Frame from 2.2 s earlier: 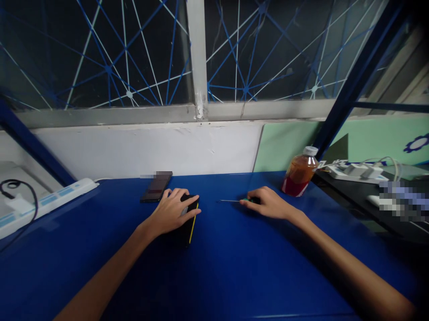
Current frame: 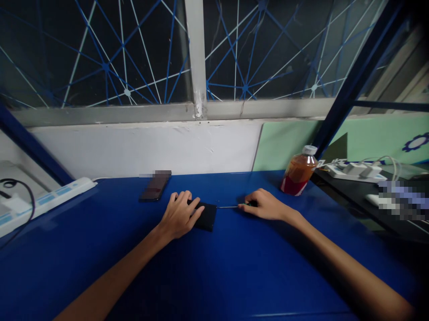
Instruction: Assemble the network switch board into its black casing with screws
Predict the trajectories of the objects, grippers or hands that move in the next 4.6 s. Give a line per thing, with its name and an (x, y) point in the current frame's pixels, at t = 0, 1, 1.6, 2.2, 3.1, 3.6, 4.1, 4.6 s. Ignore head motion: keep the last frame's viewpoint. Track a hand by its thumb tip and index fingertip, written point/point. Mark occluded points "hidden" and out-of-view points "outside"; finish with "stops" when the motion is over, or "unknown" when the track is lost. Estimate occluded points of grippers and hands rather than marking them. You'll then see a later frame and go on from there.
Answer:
left hand: (201, 207)/(201, 202) (200, 207)/(199, 203) (200, 208)/(198, 203) (205, 218)/(205, 200) (207, 231)/(207, 200) stops
right hand: (240, 206)/(254, 212) (237, 208)/(250, 213) (237, 212)/(247, 207) (238, 213)/(246, 209) (239, 214)/(244, 206) (238, 213)/(246, 210) stops

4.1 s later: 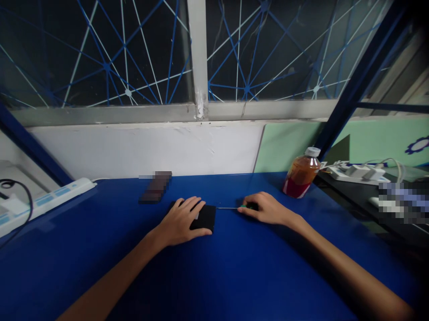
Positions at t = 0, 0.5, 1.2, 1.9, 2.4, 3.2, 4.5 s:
green and black screwdriver: (243, 208) (244, 208) (243, 209) (244, 210) (244, 208) (244, 204) (248, 199)
black switch casing shell: (198, 221) (199, 221) (198, 221) (199, 221) (199, 221) (198, 220) (190, 217)
left hand: (208, 232)/(207, 203) (208, 232)/(208, 203) (208, 232)/(207, 203) (208, 232)/(207, 203) (208, 232)/(207, 203) (208, 230)/(207, 200) (220, 234)/(223, 206)
right hand: (240, 209)/(247, 212) (240, 214)/(248, 211) (242, 214)/(247, 207) (241, 217)/(246, 210) (242, 214)/(246, 207) (250, 208)/(245, 204) (254, 204)/(249, 200)

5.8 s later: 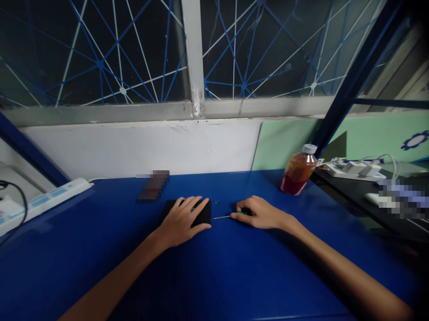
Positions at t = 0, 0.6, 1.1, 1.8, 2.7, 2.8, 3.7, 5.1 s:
right hand: (233, 215)/(243, 219) (233, 226)/(239, 215) (235, 224)/(242, 216) (234, 219)/(242, 215) (234, 223)/(239, 215) (233, 215)/(238, 215) (235, 224)/(242, 219) (235, 222)/(239, 214)

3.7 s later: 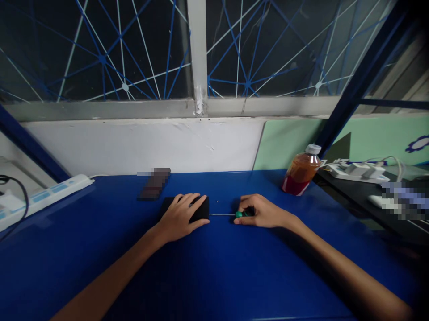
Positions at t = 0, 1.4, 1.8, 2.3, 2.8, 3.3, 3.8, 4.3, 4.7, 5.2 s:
green and black screwdriver: (239, 214) (239, 213) (239, 212) (240, 211) (240, 211) (250, 198) (241, 193) stops
green switch board on black base plate: (187, 210) (186, 209) (186, 209) (187, 209) (180, 209) (180, 209) (189, 207) (200, 209) (204, 205) (212, 200)
black switch casing shell: (190, 212) (189, 212) (189, 212) (190, 212) (180, 212) (180, 212) (192, 210) (203, 212) (207, 208) (215, 202)
left hand: (208, 221)/(208, 197) (207, 221)/(207, 198) (206, 221)/(207, 197) (207, 218)/(210, 201) (208, 214)/(212, 215) (219, 204)/(220, 199) (199, 220)/(201, 200) (210, 219)/(208, 202) (213, 215)/(210, 198) (222, 210)/(219, 194)
right hand: (236, 223)/(243, 219) (237, 222)/(241, 214) (236, 219)/(242, 213) (236, 218)/(242, 213) (238, 218)/(244, 214) (245, 201)/(252, 200) (247, 198)/(244, 191) stops

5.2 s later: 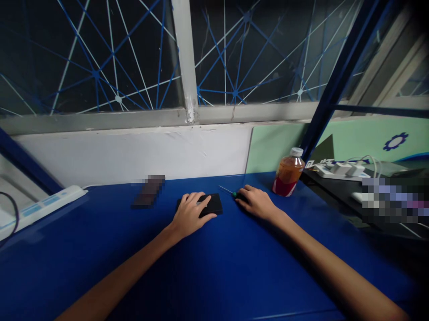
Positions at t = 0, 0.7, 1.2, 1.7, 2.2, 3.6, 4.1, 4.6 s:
green switch board on black base plate: (202, 205) (195, 209) (191, 212) (191, 216) (192, 222) (194, 229) (195, 225) (195, 224)
black switch casing shell: (204, 207) (193, 204) (187, 201) (188, 201) (187, 204) stops
left hand: (215, 214)/(212, 198) (190, 222)/(196, 206) (191, 225)/(197, 210) (192, 228)/(196, 215) (192, 232)/(196, 218) (188, 220)/(177, 217) (189, 233)/(185, 214) (188, 235)/(184, 215)
right hand: (239, 199)/(240, 196) (233, 202)/(236, 189) (221, 215)/(219, 195) (217, 230)/(214, 206) (217, 239)/(214, 209) (217, 245)/(217, 215) (219, 240)/(216, 210) (219, 242)/(215, 207)

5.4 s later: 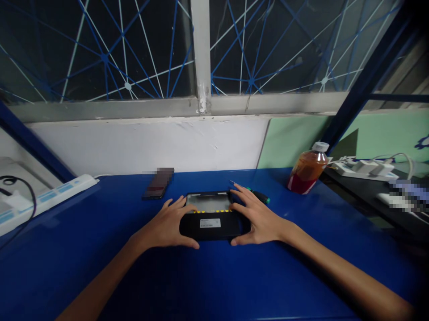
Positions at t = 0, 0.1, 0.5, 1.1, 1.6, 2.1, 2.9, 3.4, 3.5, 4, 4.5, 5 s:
green and black screwdriver: (253, 192) (253, 192) (253, 192) (253, 192) (253, 192) (253, 192) (251, 190) (256, 176) (247, 176) (236, 190) stops
green switch board on black base plate: (212, 225) (212, 225) (211, 221) (215, 211) (219, 232) (217, 231) (214, 226) (215, 227) (214, 227) (217, 228) stops
left hand: (194, 247)/(198, 210) (192, 250)/(198, 209) (193, 233)/(198, 221) (196, 210)/(200, 202) (201, 217)/(202, 219) (201, 216)/(199, 219) (198, 211)/(198, 213) (202, 208)/(203, 208) (210, 208)/(213, 205) (232, 206)/(236, 207) (233, 208)/(236, 209) (233, 209)/(235, 210)
right hand: (236, 248)/(229, 210) (236, 247)/(230, 211) (236, 239)/(228, 212) (237, 209)/(232, 200) (235, 216)/(237, 216) (232, 217)/(244, 217) (257, 195)/(260, 191) (255, 170)/(256, 172) (246, 171)/(246, 171) (234, 186)/(237, 185) (234, 188)/(237, 189) (233, 189)/(241, 187)

